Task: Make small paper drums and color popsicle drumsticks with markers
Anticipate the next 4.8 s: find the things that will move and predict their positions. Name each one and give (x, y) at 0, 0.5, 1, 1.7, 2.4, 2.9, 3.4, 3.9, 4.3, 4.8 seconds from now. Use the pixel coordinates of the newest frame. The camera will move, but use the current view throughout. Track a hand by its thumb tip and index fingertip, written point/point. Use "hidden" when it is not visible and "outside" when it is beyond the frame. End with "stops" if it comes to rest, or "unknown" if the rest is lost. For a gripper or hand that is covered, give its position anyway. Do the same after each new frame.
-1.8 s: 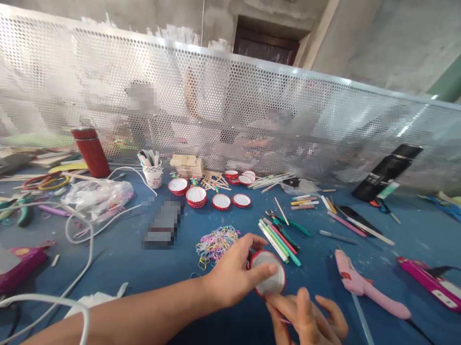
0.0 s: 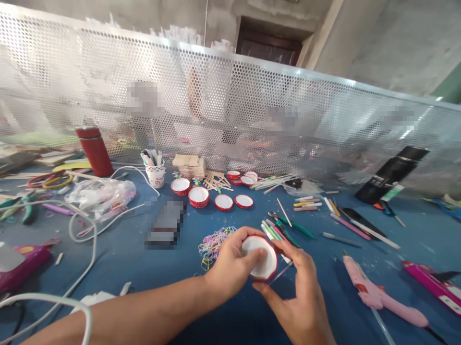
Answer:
red and white paper drum: (259, 258) (259, 258) (254, 260) (255, 266) (257, 268) (257, 272) (250, 249) (246, 248) (243, 245) (241, 243)
pink rubber band: (280, 274) (264, 281) (264, 282) (261, 288) (262, 288) (261, 293) (258, 279) (256, 267) hidden hidden
left hand: (273, 249)/(263, 239) (273, 252)/(267, 242) (263, 253)/(257, 240) (265, 267)/(262, 247) (270, 260)/(259, 256) (271, 275)/(258, 260) (261, 240)/(251, 239) (253, 229)/(244, 238) (248, 226)/(238, 236) (243, 225)/(235, 234)
right hand: (258, 274)/(279, 244) (252, 277)/(273, 244) (252, 275)/(265, 246) (245, 282)/(265, 254) (245, 283)/(261, 256) (244, 283)/(260, 259) (261, 273)/(259, 263) (257, 275)/(256, 277) (254, 276)/(248, 267) (254, 278)/(244, 262)

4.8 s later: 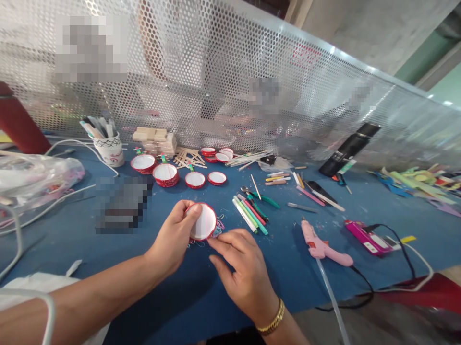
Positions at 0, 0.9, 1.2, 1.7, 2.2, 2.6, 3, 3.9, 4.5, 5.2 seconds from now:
red and white paper drum: (202, 221) (192, 203) (198, 207) (200, 210) (199, 208) (197, 205) (190, 199) (188, 201) (188, 199) (185, 198)
light blue rubber band: hidden hidden hidden hidden (230, 238) (235, 268) hidden hidden hidden hidden
white rubber band: hidden hidden hidden hidden hidden hidden hidden (197, 189) (196, 199) (190, 201)
left hand: (204, 203)/(198, 213) (194, 198)/(189, 192) (200, 204)/(196, 191) (200, 206)/(206, 198) (199, 207)/(204, 210) (195, 204)/(201, 205) (187, 201)/(195, 200) (197, 201)/(200, 203) (192, 201)/(194, 209) (187, 203)/(187, 209)
right hand: (214, 254)/(205, 240) (233, 237)/(230, 229) (226, 238)/(219, 226) (226, 233)/(222, 236) (234, 233)/(232, 244) (240, 259)/(242, 270) (229, 222)/(225, 225) (205, 188)/(204, 193) (203, 201)/(202, 207) (193, 202)/(194, 211)

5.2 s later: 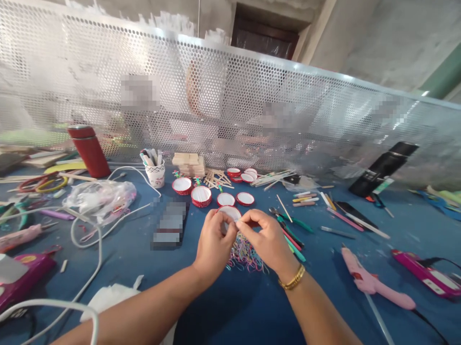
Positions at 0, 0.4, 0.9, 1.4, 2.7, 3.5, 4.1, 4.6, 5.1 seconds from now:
red and white paper drum: (229, 218) (225, 217) (237, 221) (240, 232) (238, 236) (236, 237) (237, 234) stops
white rubber band: (236, 222) (234, 229) (239, 224) (291, 212) (240, 236) hidden hidden hidden hidden
left hand: (231, 223)/(232, 229) (226, 221)/(227, 227) (243, 223)/(241, 231) (241, 239)/(243, 235) (244, 221)/(238, 221) (246, 229)/(236, 223) (243, 227)/(236, 219) (244, 230)/(234, 220) (247, 229)/(234, 220)
right hand: (239, 223)/(241, 232) (238, 233)/(239, 239) (243, 225)/(230, 221) (271, 228)/(287, 189) (237, 257)/(241, 227) (234, 258)/(239, 229) (234, 255)/(239, 225) (236, 255)/(242, 226) (239, 253)/(242, 224)

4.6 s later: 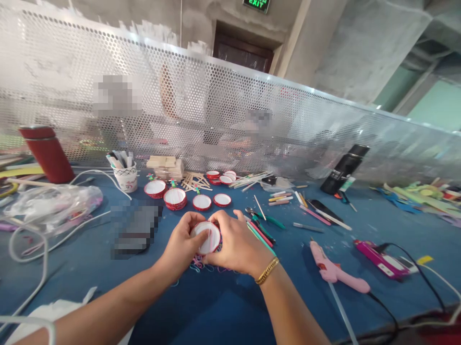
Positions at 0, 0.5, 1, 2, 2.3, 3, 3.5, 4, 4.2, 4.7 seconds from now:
left hand: (211, 231)/(203, 222) (213, 229)/(203, 222) (207, 223)/(198, 218) (206, 220)/(196, 216) (202, 218)/(194, 215) (203, 219)/(199, 219) (206, 223)/(202, 223) (204, 222)/(202, 222) (206, 223)/(204, 224) (206, 225)/(209, 225)
right hand: (203, 258)/(210, 227) (206, 254)/(210, 225) (208, 248)/(206, 220) (203, 248)/(204, 219) (200, 253)/(204, 217) (207, 223)/(206, 216) (209, 221)/(209, 222) (205, 222)/(211, 226) stops

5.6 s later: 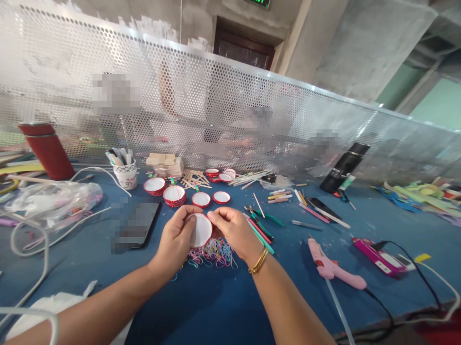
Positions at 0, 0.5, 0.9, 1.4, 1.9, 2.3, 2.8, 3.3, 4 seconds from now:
red and white paper drum: (200, 230) (200, 232) (200, 233) (201, 232) (213, 213) (212, 214) (213, 214) (208, 217) (203, 228)
left hand: (200, 216)/(200, 215) (204, 214)/(202, 217) (203, 214)/(202, 218) (205, 213)/(204, 215) (215, 227)/(206, 201) (211, 229)/(207, 203) (211, 230)/(207, 204) (205, 217)/(201, 207) (206, 224)/(201, 225)
right hand: (205, 212)/(209, 222) (208, 220)/(208, 226) (207, 221)/(209, 228) (209, 220)/(210, 227) (225, 208)/(221, 204) (224, 209)/(219, 205) (225, 208)/(220, 204) (218, 212)/(216, 202) (214, 221)/(212, 220)

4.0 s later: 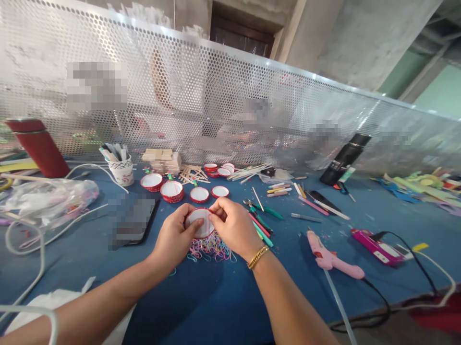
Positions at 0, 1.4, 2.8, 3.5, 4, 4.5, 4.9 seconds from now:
red and white paper drum: (200, 223) (207, 232) (221, 268) (220, 265) (220, 264) (201, 228) (201, 229)
left hand: (203, 219)/(198, 220) (209, 225)/(208, 228) (219, 256)/(230, 252) (218, 250)/(228, 249) (219, 250)/(229, 250) (203, 217)/(203, 217) (205, 218)/(205, 219)
right hand: (211, 216)/(209, 215) (224, 218)/(223, 221) (235, 217)/(232, 219) (230, 227)/(226, 226) (231, 224)/(226, 223) (233, 220)/(228, 221) (222, 220)/(215, 218)

